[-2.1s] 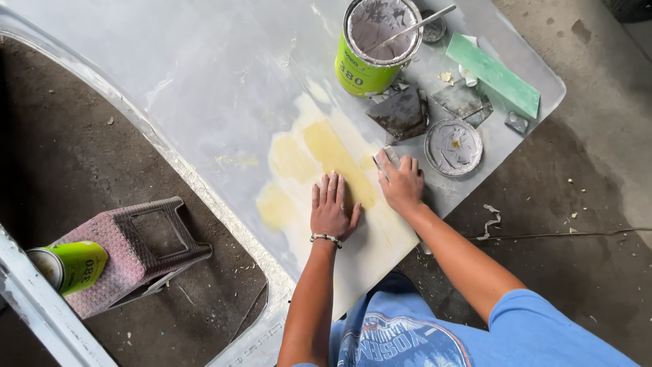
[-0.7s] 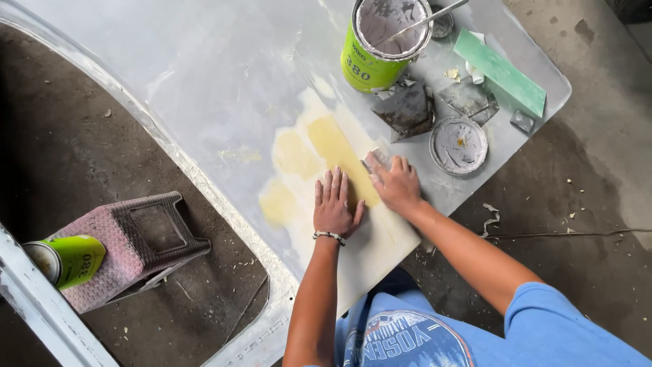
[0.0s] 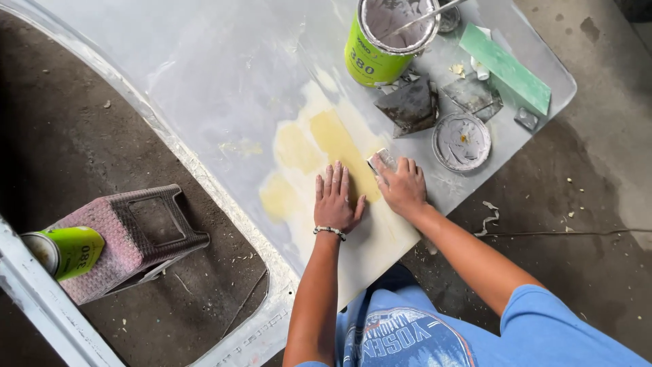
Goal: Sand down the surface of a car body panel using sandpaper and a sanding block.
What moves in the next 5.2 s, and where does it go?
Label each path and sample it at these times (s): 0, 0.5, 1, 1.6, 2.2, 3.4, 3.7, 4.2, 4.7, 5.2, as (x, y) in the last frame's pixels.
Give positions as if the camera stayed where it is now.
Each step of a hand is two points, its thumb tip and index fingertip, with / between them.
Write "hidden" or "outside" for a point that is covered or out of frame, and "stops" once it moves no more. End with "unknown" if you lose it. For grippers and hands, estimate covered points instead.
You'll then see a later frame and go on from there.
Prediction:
long sanding block wrapped in reddish sandpaper: (403, 202) (406, 201) (413, 195) (405, 202) (405, 191) (420, 187) (426, 203) (431, 202) (429, 202) (386, 167)
left hand: (363, 197)/(343, 167) (363, 199)/(343, 170) (362, 195)/(341, 166) (364, 196)/(343, 167) (363, 194)/(342, 165) (363, 196)/(344, 167) (369, 189)/(358, 158) (378, 180)/(362, 150) (341, 168)/(312, 149) (318, 198)/(285, 187)
right hand: (384, 175)/(381, 151) (387, 173)/(385, 151) (386, 176)/(384, 153) (383, 175)/(381, 151) (381, 167)/(379, 145) (396, 159)/(399, 134) (404, 176)/(407, 152) (412, 173)/(417, 150) (402, 186)/(404, 158) (360, 149)/(360, 123)

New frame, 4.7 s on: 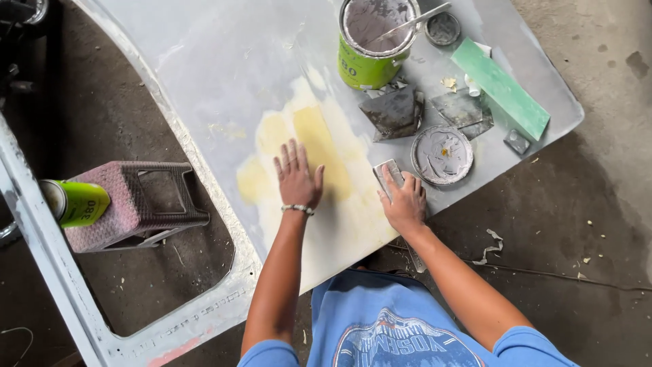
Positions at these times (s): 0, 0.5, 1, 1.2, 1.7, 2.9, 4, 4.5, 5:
long sanding block wrapped in reddish sandpaper: (401, 215) (365, 174) (371, 178) (373, 214) (374, 194) (376, 188) (377, 177) (378, 182) (393, 206)
left hand: (321, 167)/(297, 144) (295, 192)/(266, 176) (297, 193)/(271, 174) (322, 210)/(310, 182) (342, 221)/(332, 190) (341, 221)/(331, 189) stops
right hand: (378, 195)/(384, 168) (343, 152)/(346, 127) (347, 149)/(349, 123) (351, 190)/(351, 164) (351, 170)/(349, 148) (355, 164)/(352, 140) (355, 150)/(356, 126) (356, 155)/(358, 131) (374, 181)/(374, 157)

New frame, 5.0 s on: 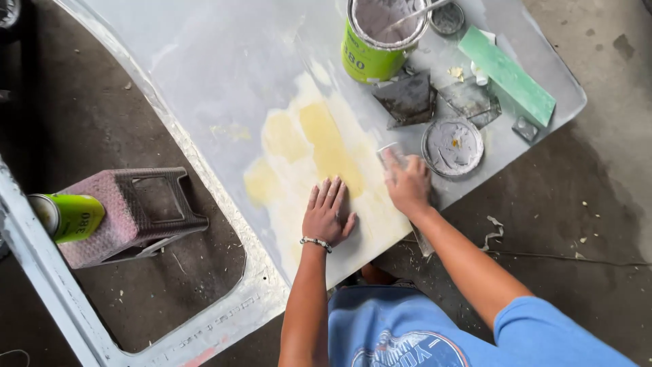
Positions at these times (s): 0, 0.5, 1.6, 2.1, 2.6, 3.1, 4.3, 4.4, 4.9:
long sanding block wrapped in reddish sandpaper: (407, 200) (416, 210) (405, 225) (410, 217) (404, 223) (418, 227) (413, 215) (411, 213) (394, 206)
left hand: (353, 214)/(342, 182) (353, 211)/(340, 179) (353, 213)/(340, 181) (354, 212)/(340, 180) (355, 209)/(339, 175) (375, 204)/(351, 177) (388, 215)/(376, 189) (399, 218)/(384, 196) (405, 209)/(380, 190)
right hand: (387, 175)/(386, 150) (395, 183)/(396, 159) (383, 201)/(372, 178) (387, 197)/(381, 171) (375, 202)/(370, 179) (415, 188)/(423, 166) (401, 174)/(391, 171) (401, 170)/(389, 169) (398, 159)/(377, 166)

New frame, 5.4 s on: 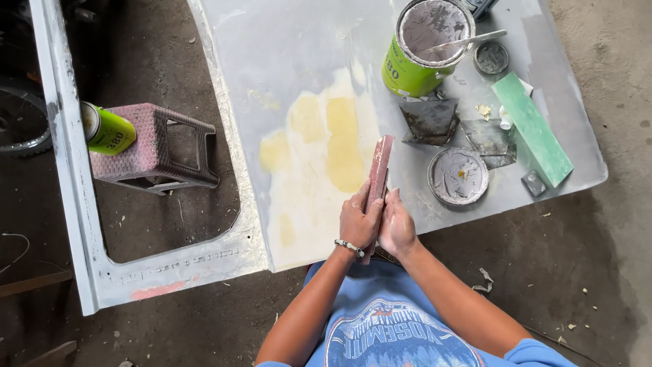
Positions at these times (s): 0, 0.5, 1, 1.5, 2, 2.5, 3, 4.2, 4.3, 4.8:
long sanding block wrapped in reddish sandpaper: (376, 199) (362, 213) (384, 236) (374, 223) (383, 209) (364, 163) (361, 155) (355, 208) (358, 202) (355, 186)
left hand: (380, 202)/(368, 179) (351, 200)/(369, 199) (376, 225)/(382, 221) (359, 220)/(363, 208) (301, 160)/(276, 140) (300, 161)/(289, 142) (301, 163)/(291, 143) (300, 161)/(294, 141) (302, 163)/(295, 143) (309, 167)/(297, 141)
right hand: (396, 188)/(369, 183) (377, 208)/(370, 184) (363, 273)/(339, 258) (351, 244)/(337, 207) (350, 208)/(351, 179) (331, 154)/(330, 125) (328, 146)/(328, 116) (327, 198)/(325, 171) (329, 192)/(326, 165) (326, 178)/(325, 150)

